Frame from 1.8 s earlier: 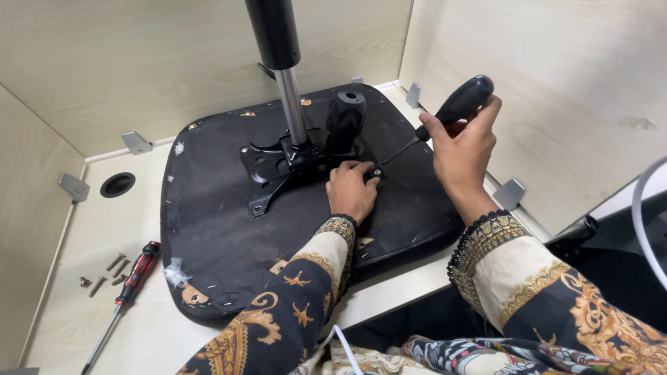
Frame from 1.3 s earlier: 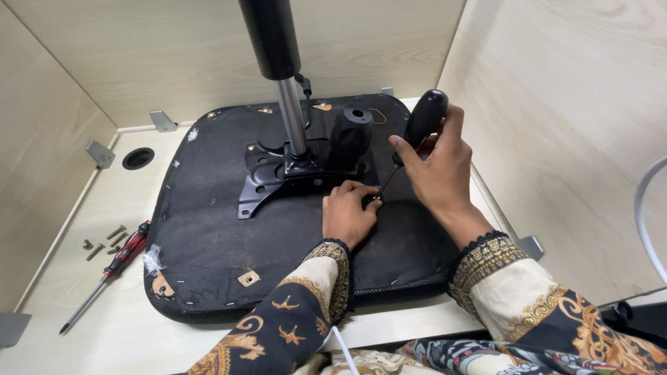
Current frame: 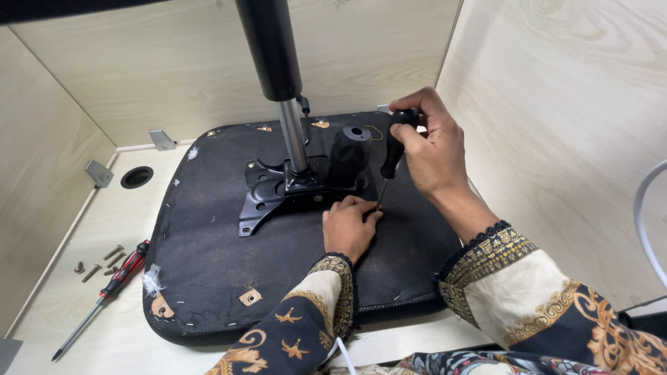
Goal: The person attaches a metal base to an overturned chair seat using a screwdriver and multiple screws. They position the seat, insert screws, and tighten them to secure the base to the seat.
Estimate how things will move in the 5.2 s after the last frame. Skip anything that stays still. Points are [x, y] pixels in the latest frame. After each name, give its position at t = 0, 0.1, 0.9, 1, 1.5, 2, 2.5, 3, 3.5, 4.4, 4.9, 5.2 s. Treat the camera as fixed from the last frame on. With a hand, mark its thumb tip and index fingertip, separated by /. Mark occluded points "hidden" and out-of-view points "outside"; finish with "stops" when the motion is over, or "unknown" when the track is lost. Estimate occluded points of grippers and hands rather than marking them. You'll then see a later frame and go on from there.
black-handled screwdriver: [394, 156] [395, 155] [395, 157] [394, 159] [402, 159] [401, 161] [396, 164] [396, 165] [390, 166] [383, 166] [396, 159] [383, 165]
right hand: [391, 122]/[394, 112] [392, 115]/[400, 106] [408, 114]/[397, 104] [398, 117]/[396, 109] [386, 142]/[412, 108] [381, 143]/[415, 110] [370, 152]/[402, 113] [366, 155]/[400, 114] [359, 161]/[393, 118] [379, 132]/[370, 112] [408, 125]/[407, 103] [379, 139]/[376, 115]

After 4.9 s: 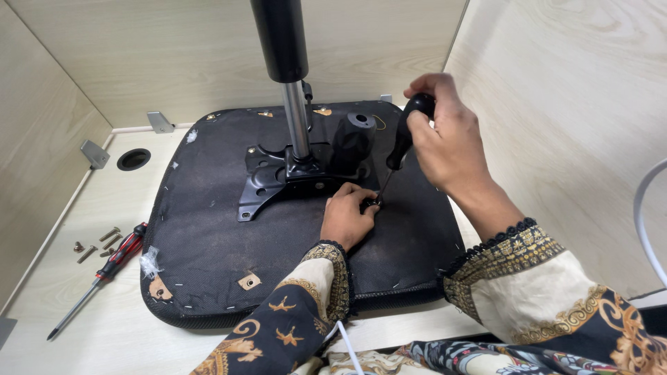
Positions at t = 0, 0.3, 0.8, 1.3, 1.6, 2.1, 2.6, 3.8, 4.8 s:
black-handled screwdriver: [401, 146] [388, 151] [393, 149] [389, 154] [390, 151] [386, 153] [386, 153] [422, 153] [447, 200]
right hand: [416, 110]/[415, 88] [385, 124]/[384, 99] [384, 138]/[390, 101] [379, 143]/[384, 106] [380, 142]/[384, 106] [376, 144]/[378, 108] [377, 144]/[381, 107] [424, 146]/[444, 110] [473, 196]/[493, 192]

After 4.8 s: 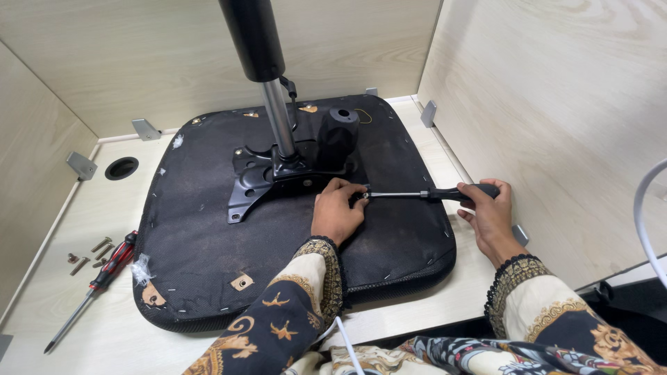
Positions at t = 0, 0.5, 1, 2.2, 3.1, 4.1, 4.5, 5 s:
black-handled screwdriver: [438, 194] [426, 176] [422, 168] [133, 263] [120, 256] [370, 198] [396, 185] [396, 204]
black chair seat with metal base: [290, 208] [290, 208] [290, 208] [290, 208] [290, 208] [305, 215] [300, 211] [305, 208]
metal screw: [368, 194] [383, 203] hidden [111, 275] [99, 268] hidden hidden hidden
left hand: [364, 200]/[363, 189] [367, 200]/[367, 186] [392, 207]/[388, 203] [101, 287]/[104, 272] [84, 285]/[84, 267] [281, 236]/[252, 214] [274, 232]/[246, 213] [272, 222]/[250, 199]
right hand: [462, 188]/[483, 183] [463, 175]/[478, 180] [450, 168]/[469, 177] [115, 290]/[117, 277] [104, 280]/[110, 267] [366, 220]/[384, 207] [389, 207]/[412, 178] [390, 223]/[417, 191]

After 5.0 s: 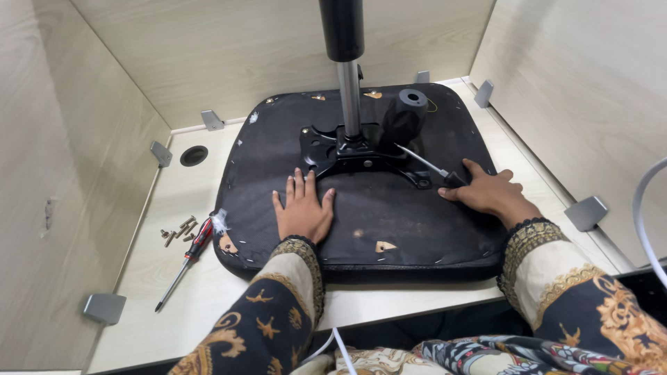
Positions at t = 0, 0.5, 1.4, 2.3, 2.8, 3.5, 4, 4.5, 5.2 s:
black-handled screwdriver: [446, 176] [495, 142] [445, 144] [429, 177] [402, 175] [364, 184] [375, 187] [412, 202] [451, 136]
black chair seat with metal base: [363, 177] [354, 187] [355, 199] [350, 210] [345, 200] [338, 205] [332, 203] stops
left hand: [330, 191]/[308, 170] [327, 199]/[293, 181] [342, 214]/[322, 186] [306, 247]/[303, 217] [281, 219]/[258, 198] [271, 207]/[250, 189] [349, 225]/[339, 202] [391, 207]/[389, 167] [396, 185]/[394, 176]
right hand: [441, 193]/[467, 163] [471, 143]/[469, 150] [432, 124]/[431, 140] [416, 159]/[387, 169] [373, 195]/[380, 184] [351, 216]/[352, 208] [352, 200]/[351, 189] [415, 224]/[410, 202] [453, 119]/[477, 94]

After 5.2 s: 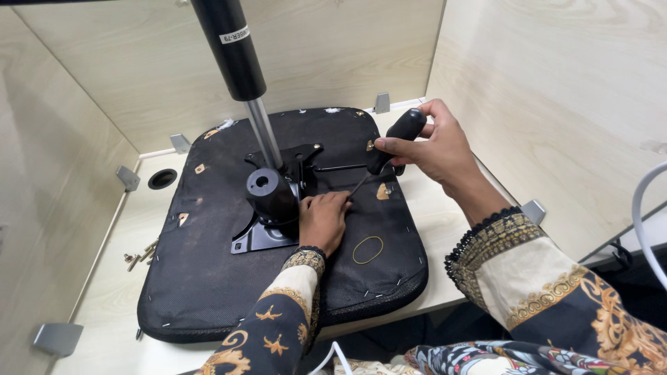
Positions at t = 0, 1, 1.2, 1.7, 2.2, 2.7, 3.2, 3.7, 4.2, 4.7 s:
black-handled screwdriver: [384, 155] [357, 163] [350, 166] [337, 178] [333, 181] [328, 182] [318, 179] [319, 180] [317, 182] [324, 183]
left hand: [349, 201]/[349, 192] [339, 233]/[315, 201] [335, 237]/[326, 222] [338, 239]/[333, 231] stops
right hand: [381, 140]/[407, 115] [354, 126]/[382, 119] [344, 132]/[368, 119] [322, 154]/[346, 133] [316, 153]/[339, 140] [314, 156]/[330, 148] [305, 155]/[302, 138] [310, 134]/[311, 116] [310, 138]/[303, 138] [307, 137]/[316, 140]

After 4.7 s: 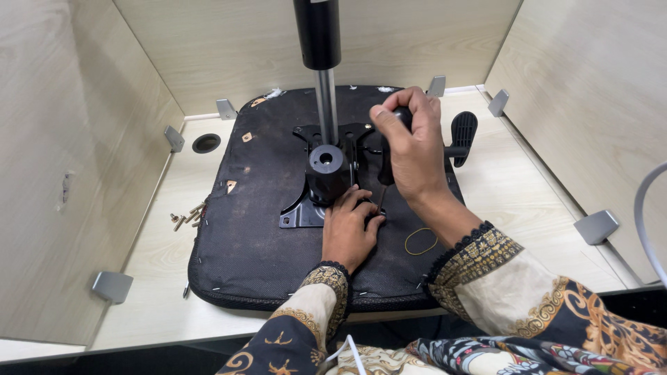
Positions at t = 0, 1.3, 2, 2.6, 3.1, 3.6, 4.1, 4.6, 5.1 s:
right hand: [379, 111]/[386, 115] [404, 109]/[405, 111] [416, 112]/[397, 97] [392, 101]/[410, 112] [416, 100]/[397, 106] [377, 119]/[381, 94] [382, 111]/[378, 98] [379, 108]/[383, 103] [378, 116]/[398, 109]

